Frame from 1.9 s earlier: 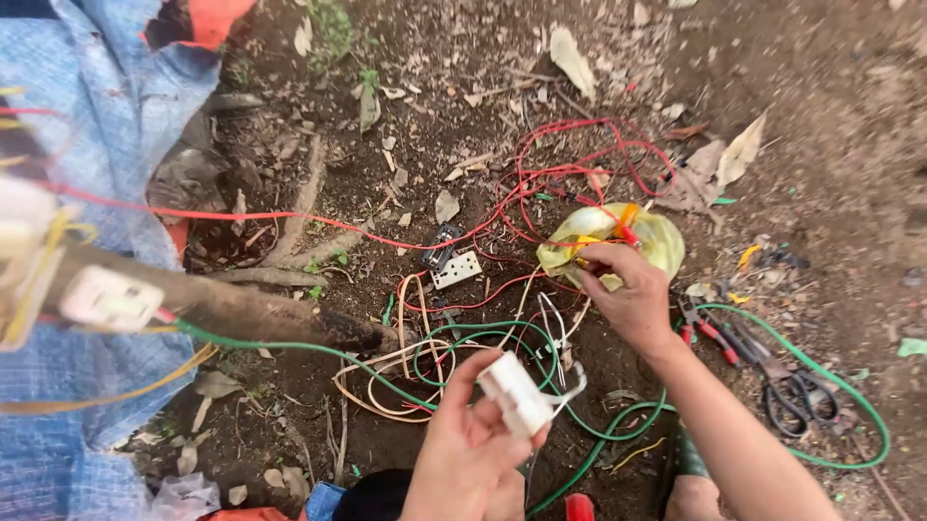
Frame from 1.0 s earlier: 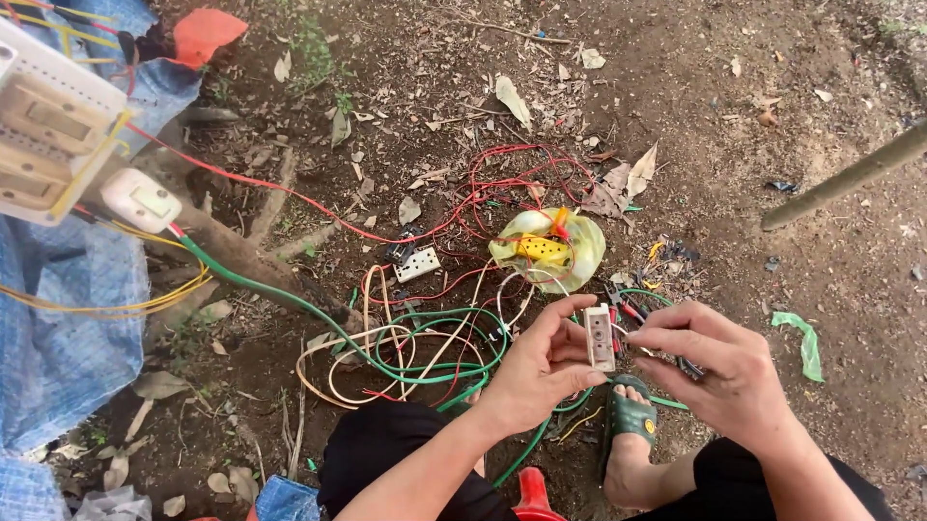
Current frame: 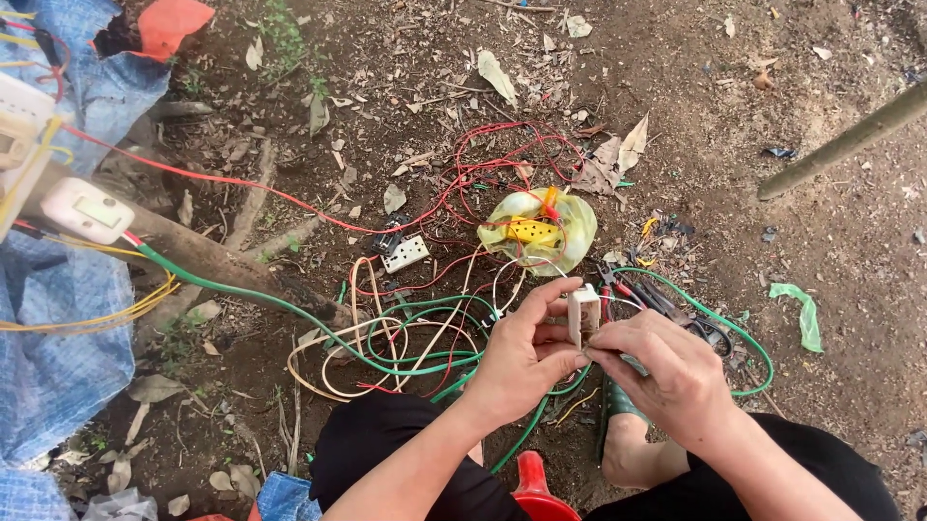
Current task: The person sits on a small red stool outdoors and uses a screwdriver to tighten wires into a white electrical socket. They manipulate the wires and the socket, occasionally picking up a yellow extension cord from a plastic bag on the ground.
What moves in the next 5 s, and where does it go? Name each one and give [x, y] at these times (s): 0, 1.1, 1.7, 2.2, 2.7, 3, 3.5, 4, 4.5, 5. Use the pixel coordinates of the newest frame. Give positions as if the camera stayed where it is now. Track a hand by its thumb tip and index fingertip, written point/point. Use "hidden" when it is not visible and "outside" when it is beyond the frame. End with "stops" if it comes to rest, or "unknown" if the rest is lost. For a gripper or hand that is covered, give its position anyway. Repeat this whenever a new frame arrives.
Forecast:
white electrical socket: [584, 316] [581, 316] [594, 335] [597, 335] [603, 336] [598, 335] [609, 321] [610, 347] [600, 342] [599, 344]
left hand: [581, 367]/[581, 284] [579, 366]/[578, 283] [576, 367]/[596, 323] [576, 362]/[594, 325] [575, 367]/[595, 319] [572, 360]/[592, 324] [596, 369]/[592, 289] [621, 368]/[619, 327] [616, 355]/[610, 330] [606, 342]/[604, 330]
right hand: [595, 355]/[600, 340] [601, 348]/[594, 341] [610, 369]/[596, 355] [598, 365]/[595, 356] [598, 367]/[589, 346] [604, 360]/[586, 341] [633, 319]/[619, 302] [625, 331]/[601, 303] [612, 329]/[588, 308] [615, 320]/[590, 283]

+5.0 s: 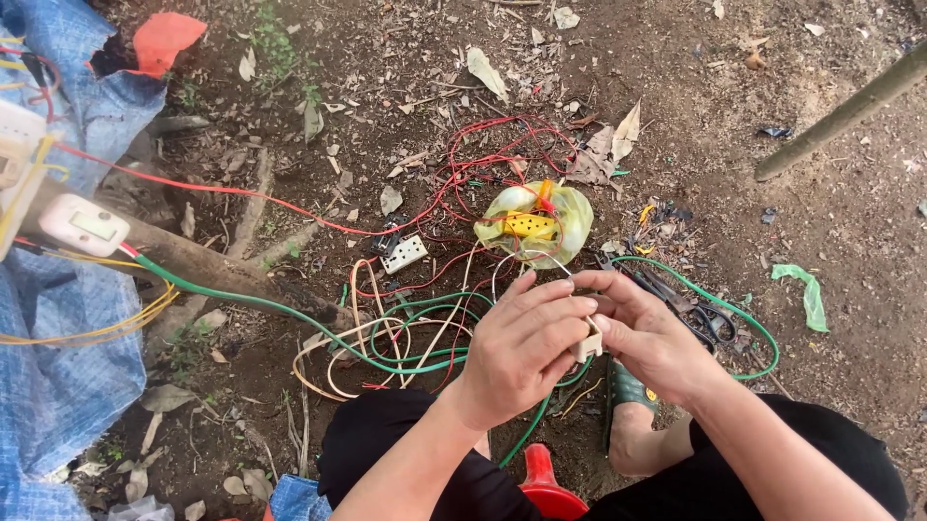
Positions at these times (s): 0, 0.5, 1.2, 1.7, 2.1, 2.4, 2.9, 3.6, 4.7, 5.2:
white electrical socket: [588, 342] [583, 343] [570, 341] [567, 348] [562, 321] [555, 320] [535, 304] [539, 309] [531, 313] [535, 301]
black-handled screwdriver: [649, 284] [649, 284] [649, 284] [649, 284] [649, 284] [649, 284] [649, 284] [649, 284] [653, 280] [648, 232]
left hand: [593, 340]/[589, 327] [585, 339]/[583, 332] [576, 355]/[571, 318] [560, 360]/[565, 328] [559, 336]/[554, 301] [542, 372]/[561, 280] [534, 340]/[529, 264] [532, 320]/[534, 281] [534, 288]/[550, 292] [539, 275]/[560, 280]
right hand: [604, 317]/[578, 281] [604, 337]/[577, 306] [576, 359]/[580, 323] [577, 370]/[580, 328] [578, 361]/[587, 340] [575, 355]/[575, 345] [644, 263]/[645, 263] [646, 303]/[654, 296] [653, 300]/[665, 294] [646, 250]/[656, 247]

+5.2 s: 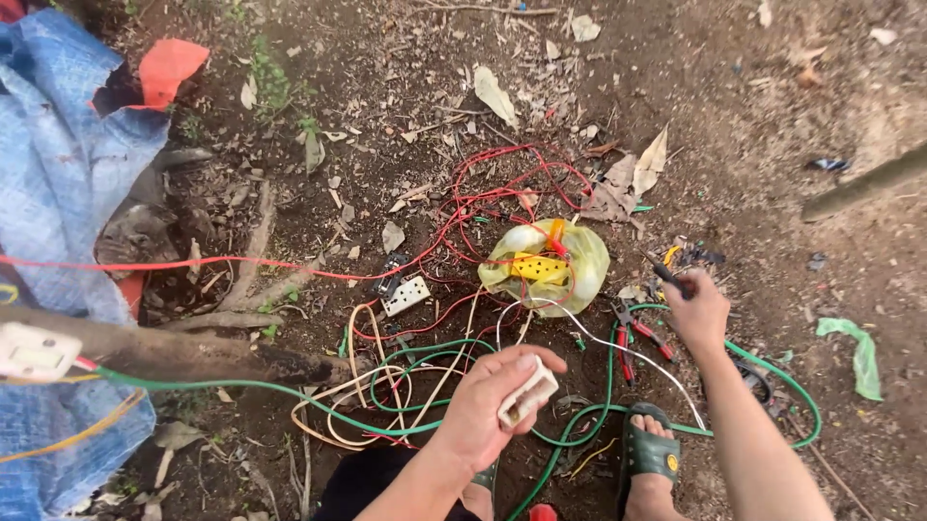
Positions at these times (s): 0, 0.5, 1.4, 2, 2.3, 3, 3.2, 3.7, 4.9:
white electrical socket: [527, 394] [516, 401] [528, 418] [526, 409] [530, 419] [536, 394] [542, 400] [573, 440] [548, 394]
black-handled screwdriver: [672, 279] outside outside outside outside outside outside outside outside
left hand: [533, 361]/[558, 368] [512, 364]/[539, 367] [516, 377]/[551, 389] [508, 369]/[542, 379] [518, 371]/[551, 384] [530, 370]/[552, 351] [536, 377]/[558, 358] [582, 400]/[597, 388] [538, 364]/[544, 360]
right hand: [670, 288]/[682, 284] [714, 451]/[709, 398] outside outside outside outside outside [569, 497]/[561, 490] [571, 449]/[570, 441]

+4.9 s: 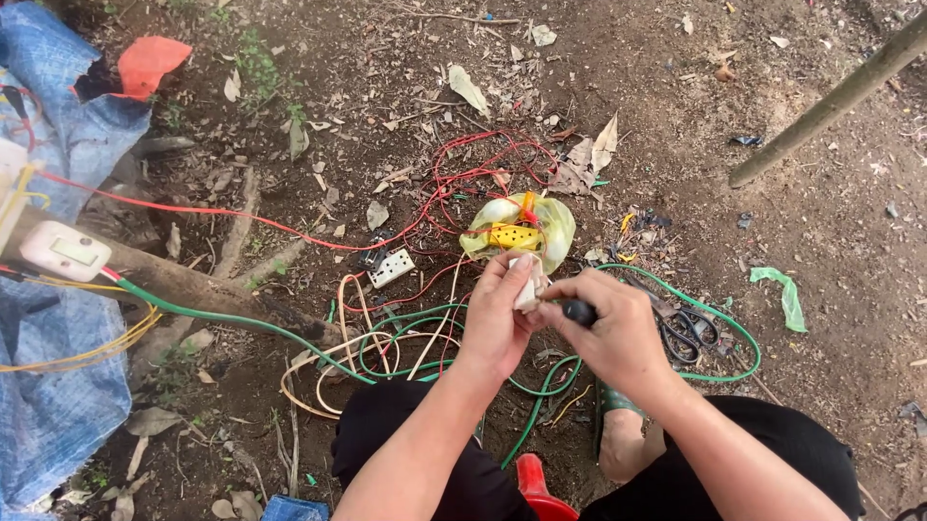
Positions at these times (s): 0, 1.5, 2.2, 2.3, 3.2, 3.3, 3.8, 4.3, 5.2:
white electrical socket: [527, 284] [514, 272] [514, 267] [515, 268] [546, 280] [546, 280] [537, 286] [548, 278] [555, 269]
black-handled screwdriver: [578, 311] [632, 275] [708, 278] [775, 271] [735, 328] [737, 331] [771, 414] [713, 373] [805, 265]
white two-core wire: [589, 300] [589, 300] [589, 300] [589, 300] [589, 300] [589, 300] [589, 300] [589, 300] [728, 226]
left hand: [518, 258]/[523, 260] [494, 244]/[505, 248] [495, 240]/[517, 232] [497, 242]/[517, 233] [529, 260]/[542, 259] [531, 259]/[543, 258] [527, 267]/[539, 261] [542, 259]/[552, 257] [539, 242]/[550, 240]
right hand: [547, 309]/[546, 301] [588, 273]/[583, 262] [659, 270]/[661, 251] [703, 253]/[711, 240] [711, 327]/[706, 321] [711, 330]/[707, 323] [753, 412]/[752, 408] [702, 370]/[700, 375] [765, 235]/[816, 218]

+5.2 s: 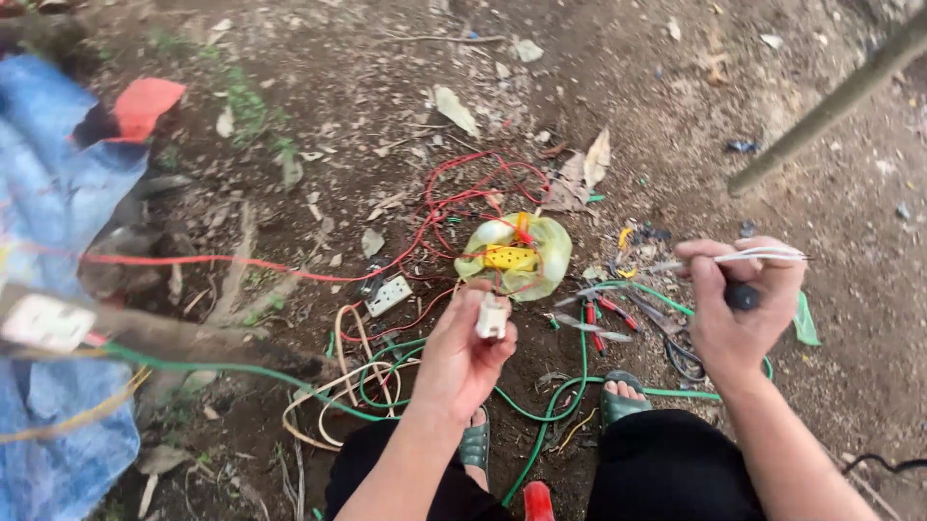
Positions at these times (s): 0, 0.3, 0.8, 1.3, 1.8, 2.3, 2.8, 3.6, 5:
white electrical socket: [491, 317] [459, 347] [463, 361] [476, 356] [471, 354] [472, 353] [470, 348] [470, 375] [504, 398]
black-handled screwdriver: [740, 297] [636, 381] [562, 445] [562, 446] [531, 450] [525, 445] [526, 440] [536, 450] [570, 485]
white two-core wire: [652, 269] [582, 338] [512, 420] [529, 411] [510, 411] [505, 404] [509, 396] [515, 414] [521, 434]
left hand: [470, 292]/[485, 285] [431, 330]/[445, 319] [433, 343]/[447, 330] [450, 339]/[458, 324] [443, 339]/[451, 321] [448, 339]/[454, 320] [460, 354]/[453, 306] [496, 406]/[457, 328] [509, 432]/[504, 359]
right hand: [701, 263]/[746, 249] [579, 362]/[569, 330] [508, 432]/[502, 424] [526, 412]/[521, 412] [513, 413]/[505, 415] [507, 411]/[507, 408] [507, 404]/[503, 401] [508, 413]/[508, 410] outside/[564, 481]

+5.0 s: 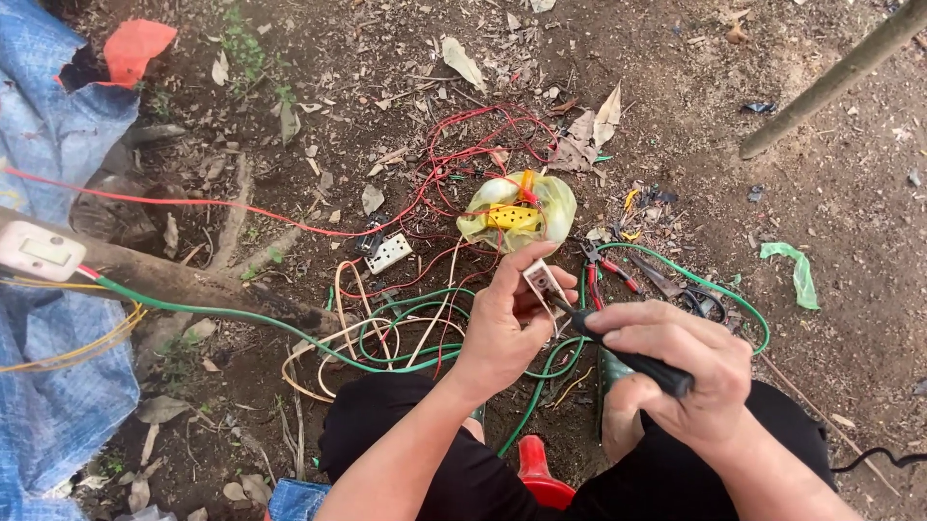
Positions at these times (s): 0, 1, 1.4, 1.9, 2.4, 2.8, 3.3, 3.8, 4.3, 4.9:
white electrical socket: [546, 288] [517, 277] [534, 280] [533, 286] [525, 297] [526, 293] [549, 296] [555, 292] stops
black-handled screwdriver: [618, 346] [593, 327] [609, 330] [615, 343] [602, 348] [655, 327] [622, 361] [607, 371] [589, 341] [602, 320]
white two-core wire: [559, 326] [550, 313] [568, 312] [568, 322] [564, 327] [552, 343] [566, 346] [559, 358] [567, 367] [576, 341]
left hand: [547, 324]/[552, 247] [536, 300]/[514, 236] [547, 313]/[530, 236] [540, 307]/[535, 253] [532, 317]/[524, 274] [536, 307]/[530, 270] [559, 308]/[557, 272] [564, 305]/[562, 265] [562, 314]/[569, 275] [564, 294]/[560, 260]
right hand: [593, 395]/[611, 345] [556, 328]/[550, 321] [566, 324]/[564, 324] [573, 335]/[572, 336] [568, 346]/[572, 339] [622, 325]/[604, 312] [592, 357]/[589, 351] [569, 363]/[574, 361] [546, 325]/[549, 338] [571, 301]/[569, 323]

